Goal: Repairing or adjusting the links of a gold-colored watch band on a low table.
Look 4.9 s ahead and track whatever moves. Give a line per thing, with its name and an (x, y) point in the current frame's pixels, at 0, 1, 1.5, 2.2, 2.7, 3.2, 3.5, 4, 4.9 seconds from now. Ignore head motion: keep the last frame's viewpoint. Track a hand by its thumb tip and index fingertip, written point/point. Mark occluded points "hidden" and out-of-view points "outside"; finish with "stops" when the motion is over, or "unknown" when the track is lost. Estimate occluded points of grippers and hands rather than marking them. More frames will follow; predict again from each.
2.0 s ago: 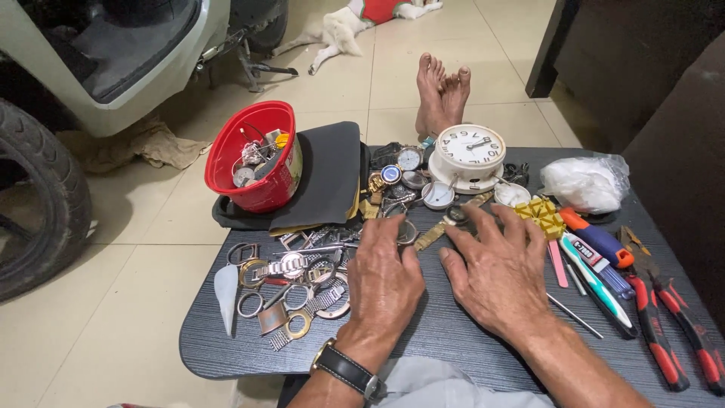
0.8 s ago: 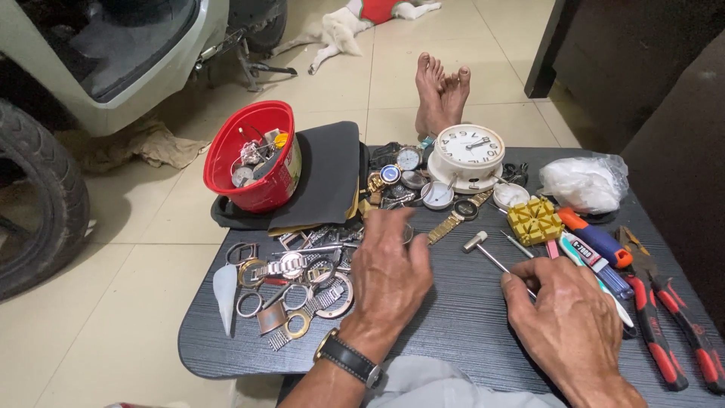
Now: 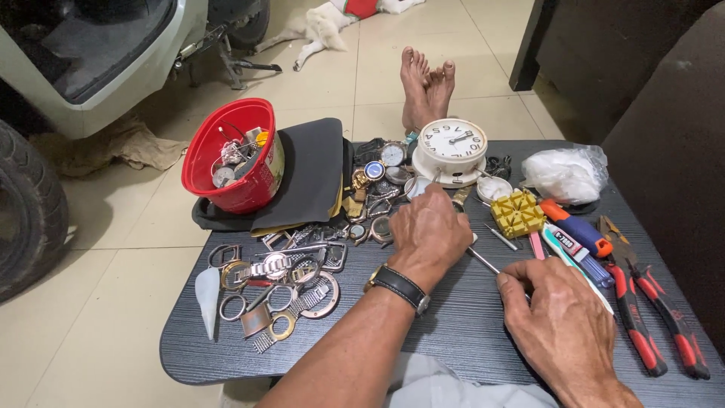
gold-band wristwatch with dark dial: (458, 202) (440, 218) (446, 223) (445, 203) (446, 204) (452, 217) (451, 216) (447, 214) (433, 210)
small metal watchmaker's hammer: (492, 267) (495, 253) (493, 243) (511, 235) (511, 234) (507, 245) (504, 244) (517, 239) (517, 239)
left hand: (454, 215)/(438, 208) (455, 229)/(434, 195) (456, 230)/(443, 214) (450, 228)/(440, 189) (453, 231)/(442, 191) (456, 241)/(444, 202) (454, 241)/(446, 202) (452, 239)/(440, 199) (441, 232)/(424, 191)
right hand: (505, 284)/(511, 289) (509, 269)/(516, 280) (505, 260)/(512, 270) (525, 259)/(522, 254) (517, 260)/(517, 256) (513, 268)/(515, 268) (513, 264)/(515, 274) (538, 254)/(539, 263) (520, 241)/(527, 243)

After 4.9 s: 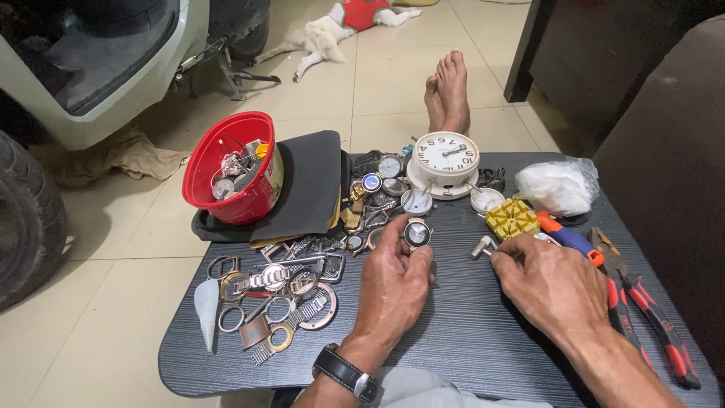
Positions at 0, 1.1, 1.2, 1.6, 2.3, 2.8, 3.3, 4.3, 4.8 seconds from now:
gold-band wristwatch with dark dial: (417, 233) (421, 237) (421, 238) (421, 237) (428, 244) stops
thin metal pin punch: hidden hidden hidden hidden (460, 241) (453, 244) (446, 247) stops
left hand: (426, 252)/(410, 213) (430, 258)/(416, 218) (430, 259)/(416, 218) (430, 258)/(415, 218) (432, 253)/(430, 232) (432, 255)/(431, 233) (430, 253)/(424, 231) (429, 253)/(421, 233) (430, 255)/(428, 233)
right hand: (501, 259)/(508, 259) (510, 256)/(518, 270) (509, 255)/(519, 271) (507, 245)/(513, 253) (462, 259)/(462, 236) (461, 257)/(458, 249) (456, 260)/(453, 257) stops

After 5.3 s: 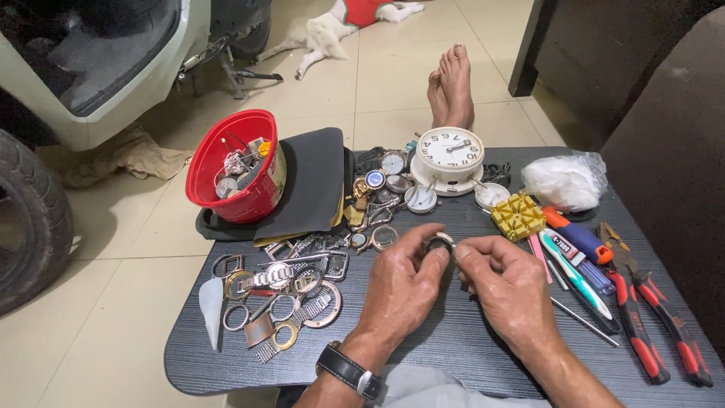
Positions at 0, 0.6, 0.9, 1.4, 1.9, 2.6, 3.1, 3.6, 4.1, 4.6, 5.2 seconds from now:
left hand: (438, 257)/(442, 230) (448, 267)/(435, 239) (447, 269)/(433, 234) (447, 270)/(433, 235) (445, 268)/(433, 232) (443, 270)/(436, 236) (448, 271)/(437, 236) (446, 270)/(437, 237) (450, 271)/(438, 236) (442, 257)/(432, 233) (439, 256)/(435, 236)

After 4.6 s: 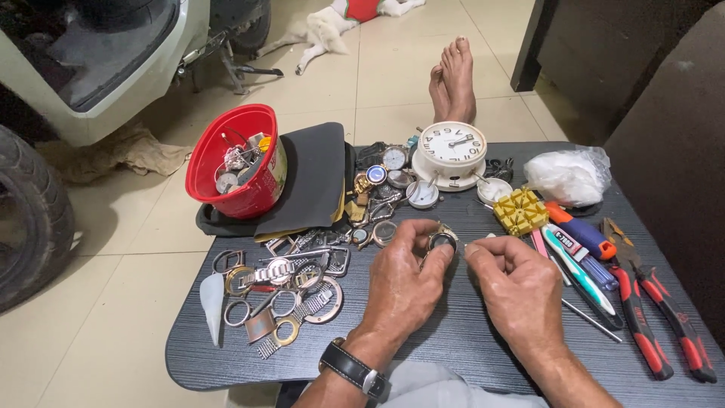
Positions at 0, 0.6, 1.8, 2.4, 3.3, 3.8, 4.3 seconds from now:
gold-band wristwatch with dark dial: (442, 241) (439, 241) (433, 240) (432, 241) (431, 241) (427, 248) (432, 251)
thin metal pin punch: (466, 244) (460, 245) (452, 247) (452, 252) (456, 245) (458, 249) (445, 259)
left hand: (445, 253)/(435, 229) (441, 252)/(438, 231) (437, 247)/(431, 234) (435, 247)/(430, 234) (436, 245)/(430, 234) stops
right hand: (474, 256)/(472, 256) (469, 257)/(468, 258) (465, 262)/(463, 262) (463, 264)/(459, 266) (468, 260)/(466, 258) (466, 260)/(464, 260) (456, 268)/(454, 270)

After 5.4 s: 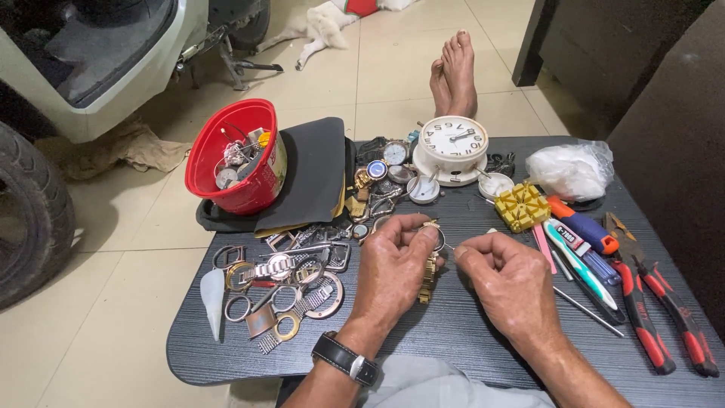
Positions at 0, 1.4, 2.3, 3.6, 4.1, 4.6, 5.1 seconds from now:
gold-band wristwatch with dark dial: (434, 244) (431, 236) (445, 247) (444, 248) (446, 252) (448, 251) (440, 240)
left hand: (433, 237)/(431, 224) (422, 232)/(434, 214) (444, 253)/(446, 234) (430, 251)/(443, 242) (433, 250)/(446, 249) (434, 251)/(446, 247) (427, 239)/(436, 233)
right hand: (461, 256)/(457, 261) (466, 253)/(463, 256) (457, 254)/(456, 253) (474, 252)/(470, 250) (465, 254)/(462, 251) (474, 252)/(471, 248) (473, 255)/(471, 253)

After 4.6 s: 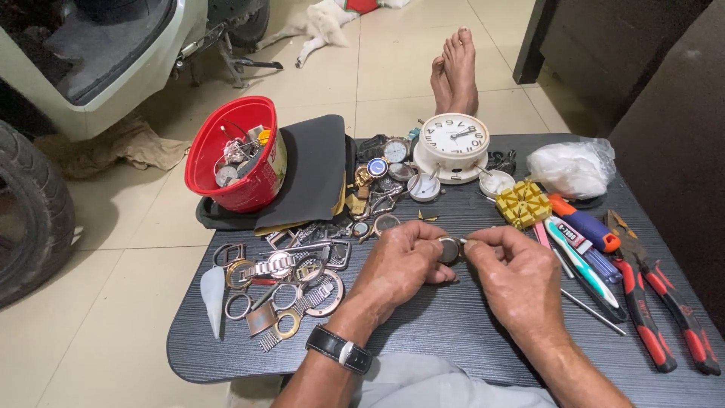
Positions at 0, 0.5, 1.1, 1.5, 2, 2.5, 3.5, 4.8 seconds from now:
gold-band wristwatch with dark dial: (449, 249) (440, 238) (441, 239) (439, 239) (443, 245) (445, 250) (436, 235) (431, 232)
left hand: (435, 249)/(447, 245) (428, 237)/(437, 231) (432, 239)/(437, 234) (430, 238)/(439, 234) (436, 246)/(446, 236) (442, 250)/(447, 239) (424, 234)/(434, 229) (430, 233)/(434, 227)
right hand: (475, 250)/(472, 246) (474, 253)/(472, 251) (467, 254)/(466, 251) (466, 251)/(462, 250) (468, 253)/(465, 250) (466, 253)/(461, 250) (467, 255)/(463, 255) (460, 255)/(460, 254)

